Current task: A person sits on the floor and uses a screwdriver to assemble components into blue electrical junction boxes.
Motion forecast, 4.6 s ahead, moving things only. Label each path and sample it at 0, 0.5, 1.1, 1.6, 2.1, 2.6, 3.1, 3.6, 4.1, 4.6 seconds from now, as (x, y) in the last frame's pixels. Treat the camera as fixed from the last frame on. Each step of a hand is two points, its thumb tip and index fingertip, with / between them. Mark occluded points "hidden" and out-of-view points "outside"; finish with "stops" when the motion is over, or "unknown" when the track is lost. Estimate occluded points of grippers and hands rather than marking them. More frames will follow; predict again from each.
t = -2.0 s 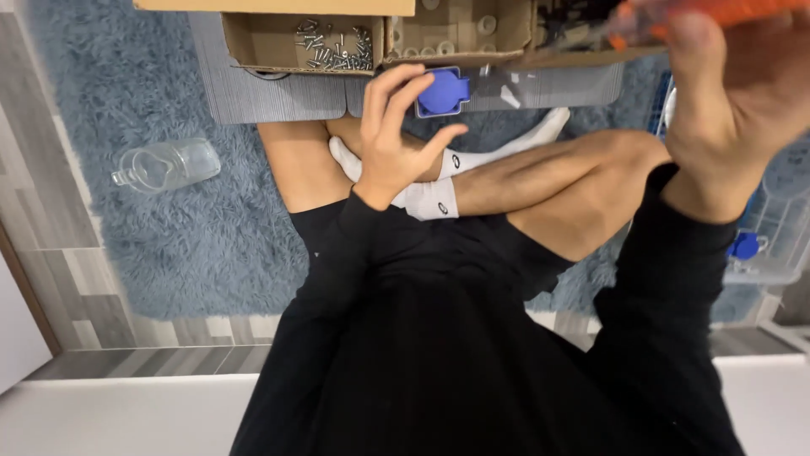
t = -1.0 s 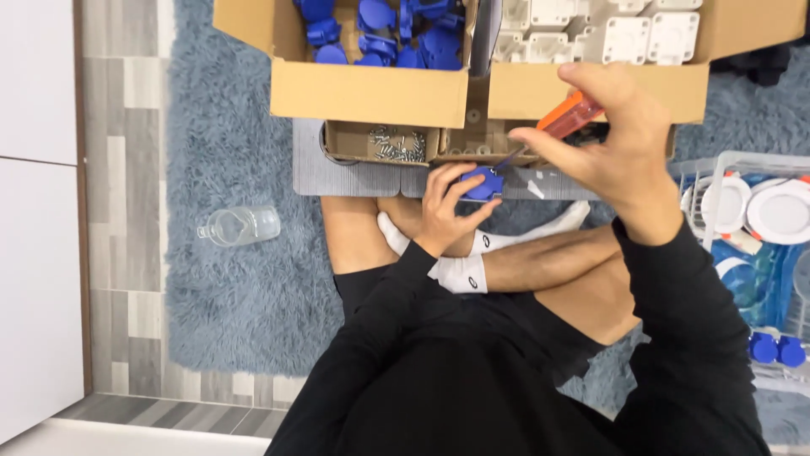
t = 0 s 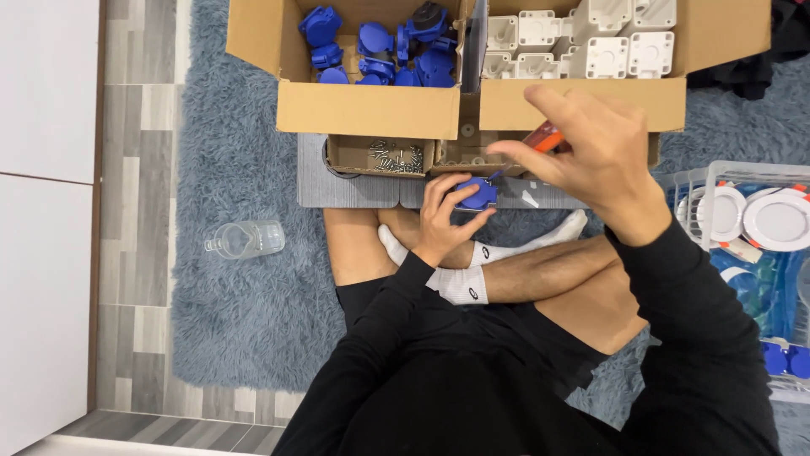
orange-handled screwdriver: (532, 147) (523, 150) (522, 150) (528, 148) (521, 150) (518, 155) (529, 152) (526, 155) stops
right hand: (493, 141)/(526, 89) (512, 158)/(511, 102) (541, 169)/(512, 82) (487, 147)/(523, 94) (527, 167)/(512, 95) (519, 163)/(499, 91) (500, 149)/(514, 97) (536, 176)/(513, 108) (527, 169)/(513, 98) (512, 157)/(519, 104)

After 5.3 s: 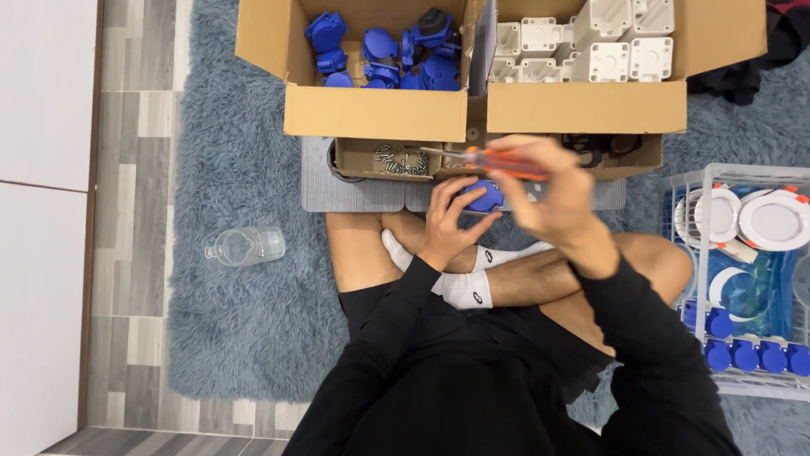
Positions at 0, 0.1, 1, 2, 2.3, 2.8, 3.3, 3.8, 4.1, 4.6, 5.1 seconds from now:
orange-handled screwdriver: (483, 158) (470, 158) (472, 174) (526, 196) (533, 201) (544, 233) (607, 222) (583, 204) (559, 201) (557, 197) (545, 204)
junction box with blue lid: (481, 196) (478, 199) (485, 210) (492, 219) (492, 219) (492, 219) (492, 219) (491, 203) stops
small silver screw: hidden hidden hidden (406, 168) (417, 175) (437, 231) (484, 245) (506, 221) (504, 226) (502, 226) hidden
left hand: (498, 210)/(484, 188) (499, 210)/(484, 189) (500, 218)/(485, 190) (406, 176)/(403, 150) (413, 181)/(419, 164) (435, 234)/(438, 227) (481, 244)/(481, 222) (503, 210)/(492, 181) (498, 206)/(490, 185) stops
right hand: (488, 171)/(511, 151) (468, 172)/(484, 152) (467, 181)/(486, 162) (572, 207)/(604, 197) (584, 214)/(614, 203) (586, 237)/(624, 212) (643, 206)/(735, 187) (605, 185)/(669, 170) (579, 200)/(632, 154) (523, 184)/(581, 139) (548, 218)/(549, 170)

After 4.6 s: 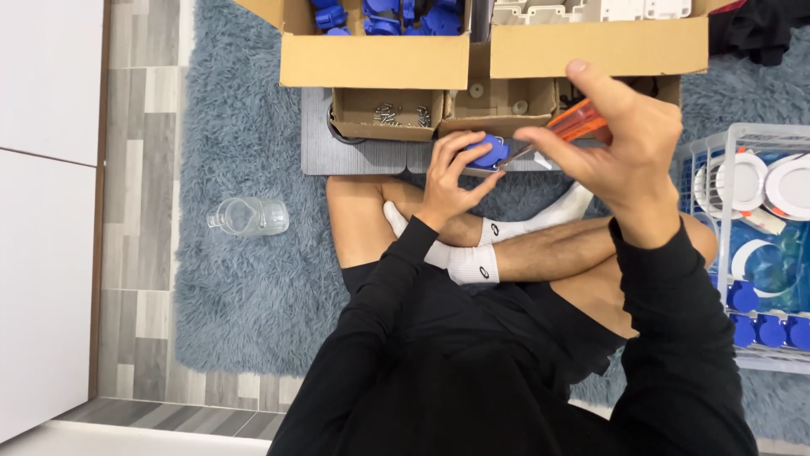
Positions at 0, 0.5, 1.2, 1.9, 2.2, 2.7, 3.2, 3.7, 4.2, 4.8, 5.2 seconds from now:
orange-handled screwdriver: (554, 133) (541, 135) (530, 133) (534, 137) (533, 134) (538, 135) (534, 131) (526, 138) (526, 136) (521, 142) (519, 133)
right hand: (521, 126)/(576, 65) (545, 153)/(542, 93) (547, 146)/(534, 77) (545, 148)/(531, 74) (539, 150)/(535, 80) (503, 126)/(534, 79) (529, 145)/(534, 78) (526, 160)/(512, 97) (514, 149)/(526, 92) (528, 157)/(514, 105) (512, 151)/(524, 92)

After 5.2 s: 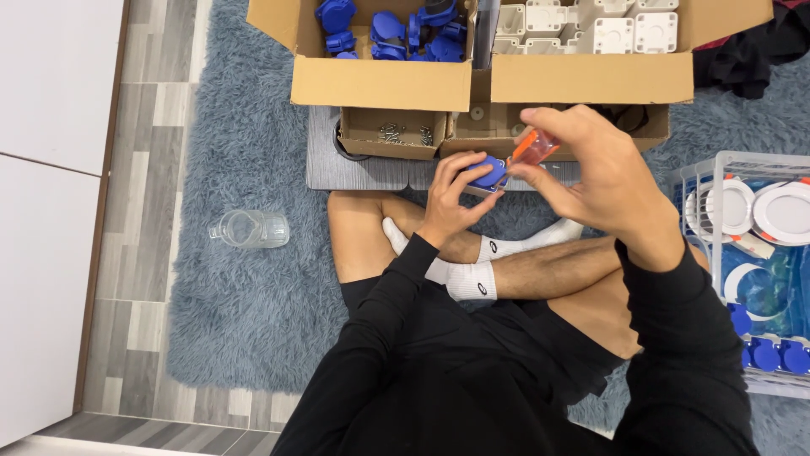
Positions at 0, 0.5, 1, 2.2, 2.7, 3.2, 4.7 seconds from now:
orange-handled screwdriver: (524, 152) (599, 338) (560, 400) hidden hidden (615, 393) (511, 139)
left hand: (498, 192)/(490, 165) (499, 190)/(490, 166) (501, 193)/(493, 169) (507, 198)/(496, 175) (509, 199)/(499, 176) (509, 198)/(499, 173) (484, 204)/(465, 177)
right hand: (517, 169)/(530, 113) (611, 361)/(604, 339) (631, 433)/(584, 445) unknown

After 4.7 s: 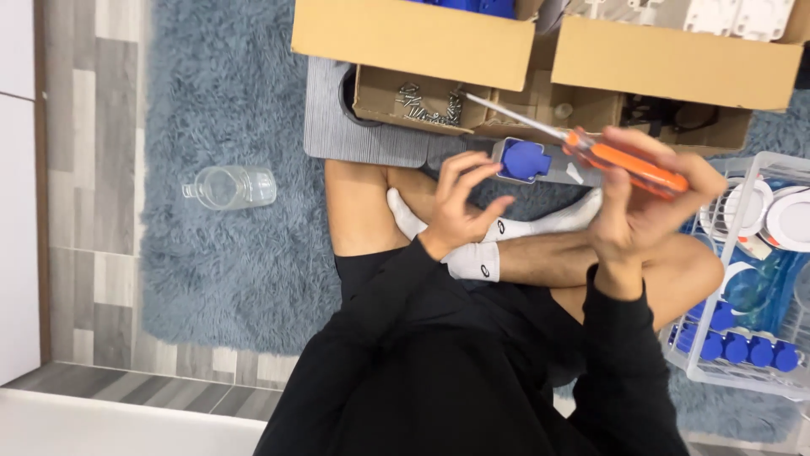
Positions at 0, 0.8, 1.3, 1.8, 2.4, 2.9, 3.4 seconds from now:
orange-handled screwdriver: (576, 143) (572, 232) (573, 236) (574, 240) (511, 241) (432, 186) (453, 155)
small silver screw: hidden (458, 202) (457, 210) (462, 234) (486, 229) (520, 222) (547, 187)
left hand: (512, 197)/(497, 166) (453, 207)/(459, 191) (458, 211)/(456, 203) (465, 236)/(463, 235) (495, 258)/(501, 213) (434, 195)/(382, 144) (440, 149)/(378, 110)
right hand: (618, 165)/(666, 166) (623, 248)/(651, 242) (625, 252)/(652, 243) (620, 245)/(653, 227) (526, 289)/(554, 235) unknown

